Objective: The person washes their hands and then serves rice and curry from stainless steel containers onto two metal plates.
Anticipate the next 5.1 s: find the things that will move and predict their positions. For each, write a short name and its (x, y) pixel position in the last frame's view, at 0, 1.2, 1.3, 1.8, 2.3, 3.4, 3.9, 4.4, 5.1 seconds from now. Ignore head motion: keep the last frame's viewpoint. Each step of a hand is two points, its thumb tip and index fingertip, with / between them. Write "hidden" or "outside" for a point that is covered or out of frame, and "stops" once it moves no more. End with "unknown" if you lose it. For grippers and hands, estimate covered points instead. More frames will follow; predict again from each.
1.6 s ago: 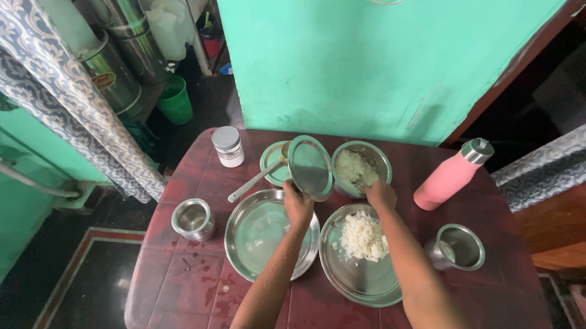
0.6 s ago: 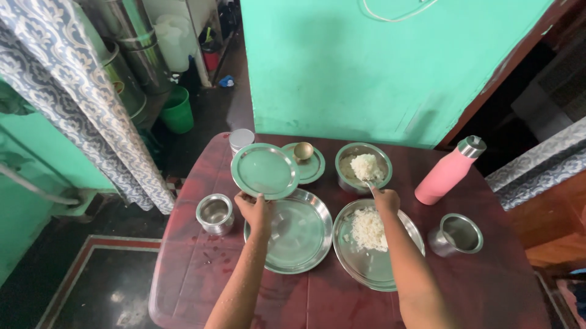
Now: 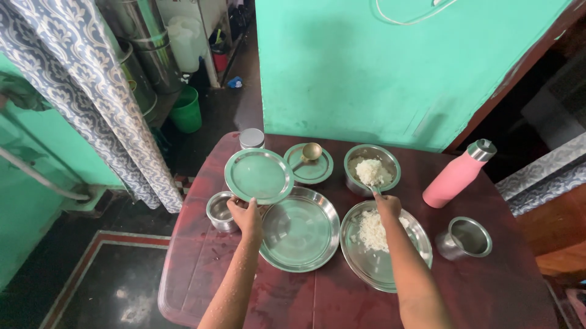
larger steel lid: (259, 175) (251, 184) (250, 185) (255, 184) (297, 181) (333, 175) (331, 177) (329, 181) (295, 184)
steel slotted rice spoon: (373, 185) (333, 214) (328, 215) (334, 203) (388, 170) (389, 158) (382, 173) (384, 179) (375, 184)
left hand: (254, 198)/(242, 194) (244, 207)/(233, 200) (243, 207)/(231, 201) (248, 206)/(237, 199) (288, 200)/(277, 193) (321, 190)/(312, 185) (320, 190)/(310, 185) (316, 195)/(307, 190) (283, 203)/(273, 196)
right hand: (374, 192)/(377, 200) (339, 233)/(344, 232) (339, 233)/(342, 231) (344, 223)/(345, 221) (392, 188)/(394, 190) (401, 162)/(401, 164) (394, 173)/(395, 175) (393, 177)/(394, 186) (382, 192)/(384, 200)

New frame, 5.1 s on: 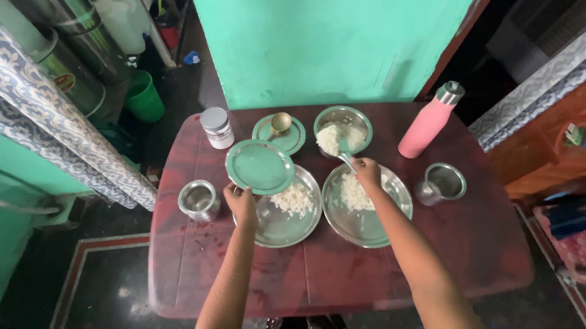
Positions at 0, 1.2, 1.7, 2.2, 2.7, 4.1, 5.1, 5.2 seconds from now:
larger steel lid: (260, 166) (242, 175) (337, 147) (365, 128) (366, 126) (341, 125) stops
steel slotted rice spoon: (342, 153) (316, 169) (365, 140) (367, 136) (371, 132) (353, 129) stops
long steel ladle: (270, 135) (270, 135) (270, 135) (270, 135) (270, 135) (295, 143) (311, 144) (314, 141)
smaller steel lid: (278, 134) (278, 134) (278, 134) (278, 134) (278, 134) (278, 134) (279, 136) (266, 133)
left hand: (250, 188)/(239, 183) (237, 192)/(226, 188) (323, 163)/(313, 159) (351, 151)/(347, 146) (348, 159)/(338, 151) (283, 170)/(285, 171) (267, 150)/(259, 148) (256, 151)/(248, 147)
right hand: (351, 159)/(354, 167) (329, 190)/(329, 182) (379, 154)/(375, 161) (373, 153)/(378, 149) (380, 148)/(385, 139) (304, 169)/(308, 169) (318, 177)/(321, 177) (321, 173)/(322, 171)

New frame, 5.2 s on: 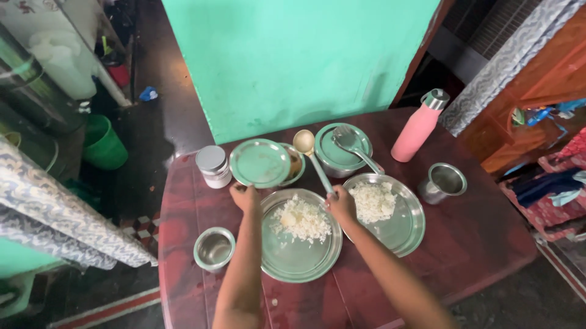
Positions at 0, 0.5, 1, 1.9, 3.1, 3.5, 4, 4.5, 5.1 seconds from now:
long steel ladle: (316, 164) (292, 170) (295, 167) (302, 182) (301, 203) (302, 174) (287, 166) (286, 169) (290, 171)
smaller steel lid: (260, 163) (230, 182) (233, 184) (225, 194) (228, 200) (240, 191) stops
left hand: (252, 183)/(243, 181) (219, 201)/(209, 200) (221, 202)/(212, 201) (216, 214)/(205, 214) (222, 221)/(212, 221) (230, 211)/(220, 210) (225, 205)/(216, 203) stops
right hand: (328, 194)/(328, 191) (313, 180)/(312, 179) (311, 177)/(311, 179) (323, 201)/(318, 203) (333, 218)/(326, 214) (321, 194)/(315, 192) (305, 178)/(305, 178) (306, 179)/(306, 177) (311, 184)/(308, 182)

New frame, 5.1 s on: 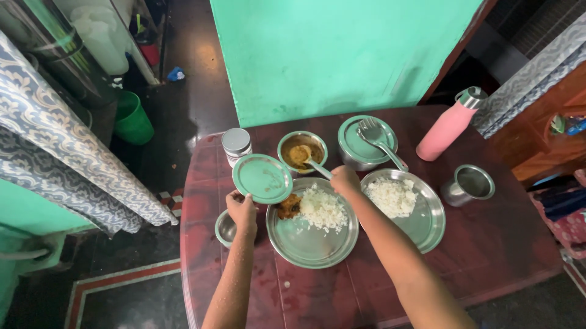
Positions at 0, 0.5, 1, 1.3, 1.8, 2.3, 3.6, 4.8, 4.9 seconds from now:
long steel ladle: (314, 164) (323, 171) (356, 201) (400, 216) (399, 218) (402, 217) (321, 160) (397, 207) (402, 214)
smaller steel lid: (262, 178) (265, 182) (290, 194) (303, 199) (309, 205) (308, 203) (263, 180) (305, 197) (310, 200)
left hand: (250, 194)/(241, 191) (253, 198)/(244, 195) (278, 210)/(269, 207) (292, 217)/(283, 214) (298, 225)/(288, 222) (296, 223)/(287, 221) (251, 198)/(243, 196) (292, 214)/(285, 211) (296, 217)/(289, 214)
right hand: (335, 180)/(332, 177) (339, 192)/(335, 186) (379, 224)/(373, 214) (420, 243)/(418, 231) (429, 250)/(421, 235) (429, 249)/(422, 235) (331, 170)/(330, 171) (417, 232)/(415, 222) (424, 237)/(423, 227)

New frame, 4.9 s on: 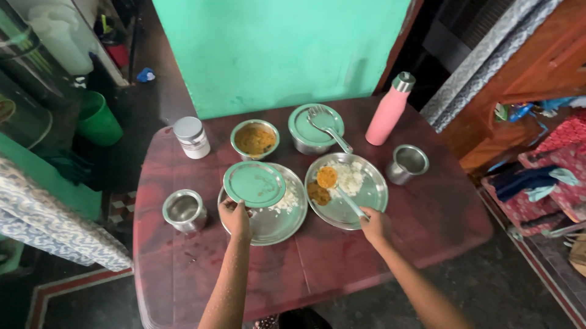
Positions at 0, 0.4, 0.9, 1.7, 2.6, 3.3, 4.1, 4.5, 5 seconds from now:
long steel ladle: (342, 195) (347, 201) (299, 189) (257, 194) (277, 174) (271, 151) (271, 153) (278, 154) (272, 149)
smaller steel lid: (255, 184) (260, 190) (205, 201) (187, 196) (213, 156) (219, 154) (225, 154) (241, 154) (259, 145)
left hand: (241, 200)/(235, 198) (246, 207)/(239, 205) (198, 222)/(187, 224) (181, 216)/(172, 218) (206, 174)/(197, 174) (213, 172)/(205, 172) (218, 171)/(211, 170) (233, 171)/(226, 169) (244, 160)/(247, 157)
right hand: (361, 215)/(361, 206) (363, 223)/(362, 214) (319, 213)/(315, 203) (291, 206)/(279, 197) (292, 198)/(287, 190) (288, 178)/(283, 165) (289, 180)/(283, 168) (286, 174)/(284, 166) (292, 166)/(292, 155)

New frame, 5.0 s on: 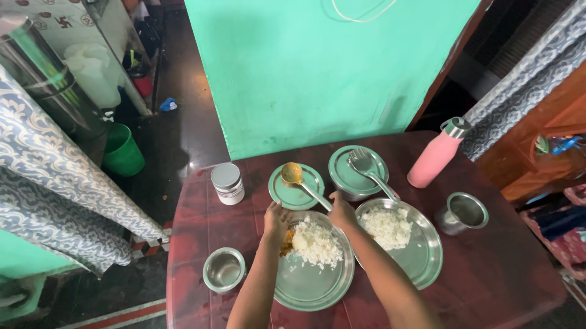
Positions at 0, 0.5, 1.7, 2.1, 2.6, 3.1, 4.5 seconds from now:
long steel ladle: (309, 190) (308, 187) (323, 186) stops
round steel plate: (307, 260) (307, 260) (309, 256) (310, 260) (312, 285) (314, 295) (311, 288)
round steel plate: (396, 244) (396, 244) (396, 237) (397, 237) (409, 254) (417, 270) (412, 258)
left hand: (280, 203)/(281, 197) (278, 201)/(282, 200) (279, 267)/(268, 262) (295, 302)/(277, 300) outside/(280, 324) outside outside/(281, 322)
right hand: (330, 209)/(331, 197) (329, 199)/(329, 198) (417, 245)/(426, 234) (421, 262)/(438, 258) (439, 288)/(442, 282) (429, 309)/(431, 304) (419, 310)/(417, 302)

